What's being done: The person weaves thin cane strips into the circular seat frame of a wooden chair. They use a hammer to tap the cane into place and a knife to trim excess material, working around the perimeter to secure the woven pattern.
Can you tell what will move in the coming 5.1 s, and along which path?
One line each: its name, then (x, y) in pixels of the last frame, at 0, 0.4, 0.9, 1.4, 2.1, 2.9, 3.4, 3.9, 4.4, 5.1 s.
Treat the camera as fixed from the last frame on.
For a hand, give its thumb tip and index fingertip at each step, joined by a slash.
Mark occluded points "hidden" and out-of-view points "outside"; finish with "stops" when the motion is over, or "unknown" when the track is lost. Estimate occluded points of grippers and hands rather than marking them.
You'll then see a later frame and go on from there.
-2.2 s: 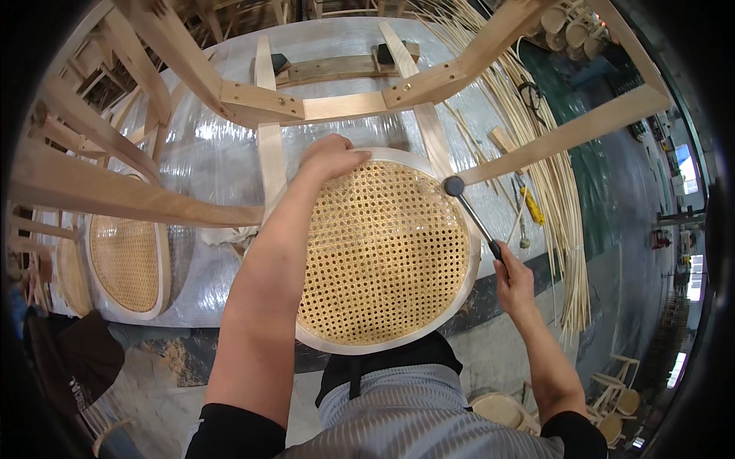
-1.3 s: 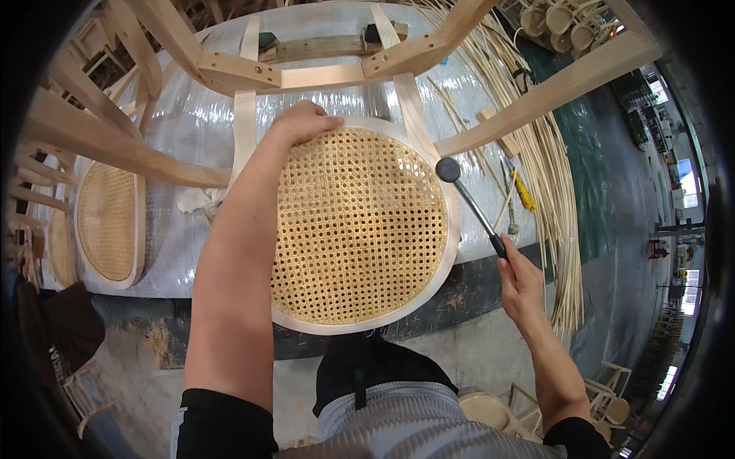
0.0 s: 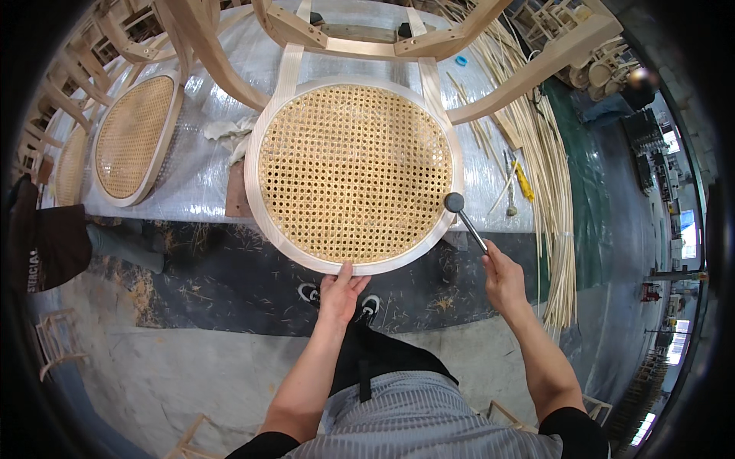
rubber mallet with black and yellow head: (467, 224) (481, 210) (470, 192) (475, 179) (462, 132) (472, 232) (476, 258) (453, 263) (426, 268) (421, 309)
right hand: (486, 256)/(486, 237) (490, 251)/(492, 232) (491, 233)/(492, 215) (491, 220)/(491, 202) (484, 161)/(484, 146) (489, 259)/(488, 239) (478, 277)/(474, 256) (464, 288)/(459, 267) (445, 295)/(441, 276) (406, 326)/(410, 307)

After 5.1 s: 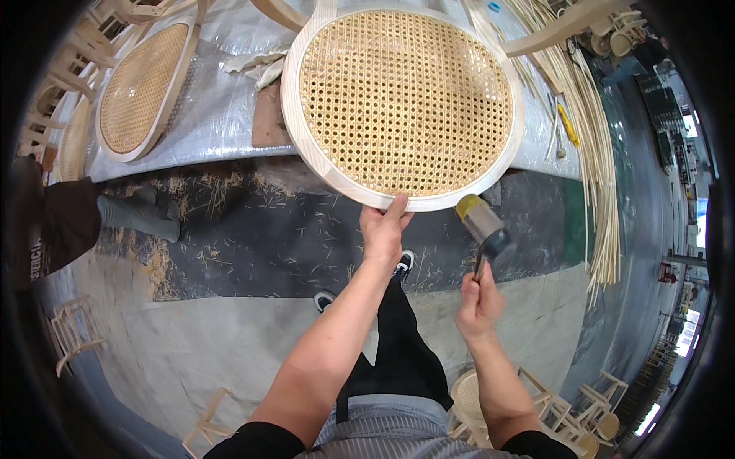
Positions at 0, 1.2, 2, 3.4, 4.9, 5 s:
rubber mallet with black and yellow head: (483, 252) (441, 222) (436, 222) (417, 225) (411, 212) (393, 203)
wooden armchair frame with round woven cane panel: (403, 94) (395, 87) (401, 88) (414, 91) (420, 96) (421, 95)
left hand: (402, 192)/(387, 181) (390, 188)/(379, 176) (381, 186)/(369, 172) (378, 180)/(368, 168) (345, 154)/(340, 149) (342, 153)/(338, 148)
right hand: (466, 273)/(471, 250) (443, 259)/(447, 238) (436, 264)/(440, 244) (425, 258)/(430, 235) (406, 248)/(412, 224) (402, 246)/(406, 222)

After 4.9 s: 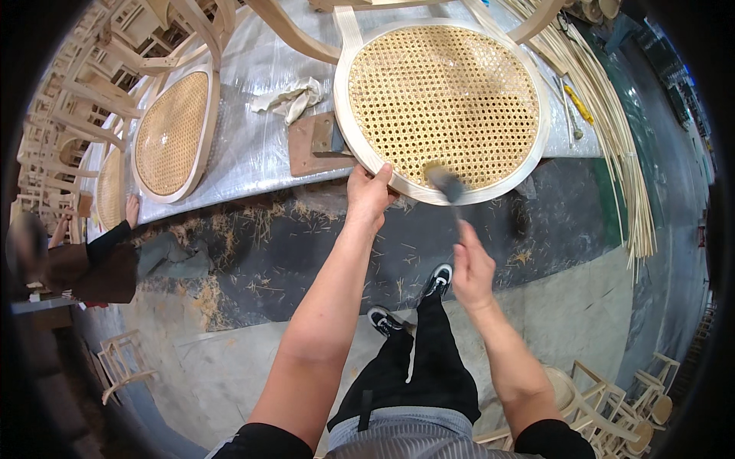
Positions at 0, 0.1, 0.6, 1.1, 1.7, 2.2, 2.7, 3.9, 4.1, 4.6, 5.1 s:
rubber mallet with black and yellow head: (455, 207) (437, 202) (430, 198) (424, 193) (439, 184) (401, 155) (406, 141) (387, 102) (384, 105) (409, 89) (425, 99)
left hand: (386, 163)/(380, 160) (383, 163)/(378, 160) (373, 161)/(376, 161) (374, 162)/(378, 163) (415, 191)/(402, 176) (412, 191)/(401, 178) (417, 190)/(404, 178) (389, 170)/(388, 170) (394, 165)/(396, 169) (400, 169)/(402, 175) (402, 177)/(403, 179)
right hand: (455, 241)/(457, 218) (451, 240)/(452, 218) (449, 239)/(450, 214) (443, 227)/(443, 203) (441, 219)/(439, 193) (429, 196)/(425, 173) (426, 178)/(422, 154) (411, 151)/(406, 128) (406, 138)/(405, 120) (403, 135)/(405, 113) (419, 146)/(422, 126)

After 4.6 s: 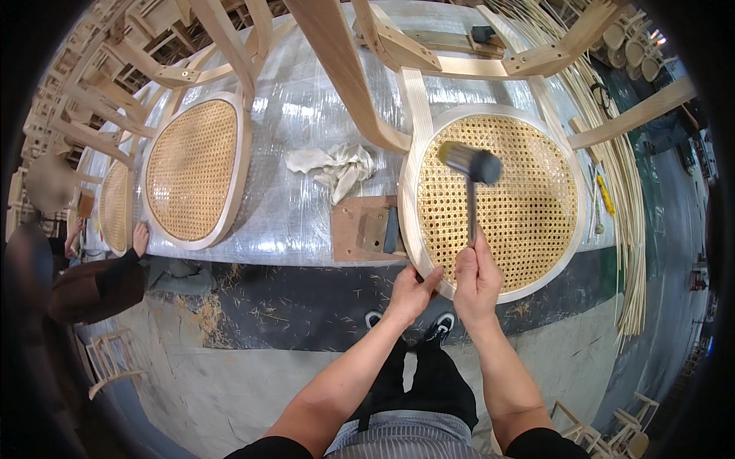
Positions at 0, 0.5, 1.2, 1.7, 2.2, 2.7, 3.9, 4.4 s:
rubber mallet with black and yellow head: (472, 197) (486, 213) (447, 203) (481, 180) (443, 205) (576, 299) (653, 128) (615, 190)
wooden armchair frame with round woven cane panel: (494, 189) (496, 190) (498, 193) (495, 190) (494, 189) (490, 193) (595, 149) (538, 187)
left hand: (442, 265)/(440, 267) (441, 270)/(440, 268) (442, 270)/(441, 267) (441, 270)/(440, 266) (434, 268)/(433, 263) (427, 263)/(429, 261) (237, 32)/(272, 32) (283, 33)/(313, 35)
right hand: (458, 249)/(463, 222) (472, 267)/(476, 239) (461, 257)/(469, 229) (464, 238)/(475, 206) (462, 263)/(468, 235) (556, 330)/(564, 322) (646, 118)/(632, 108) (603, 198)/(599, 211)

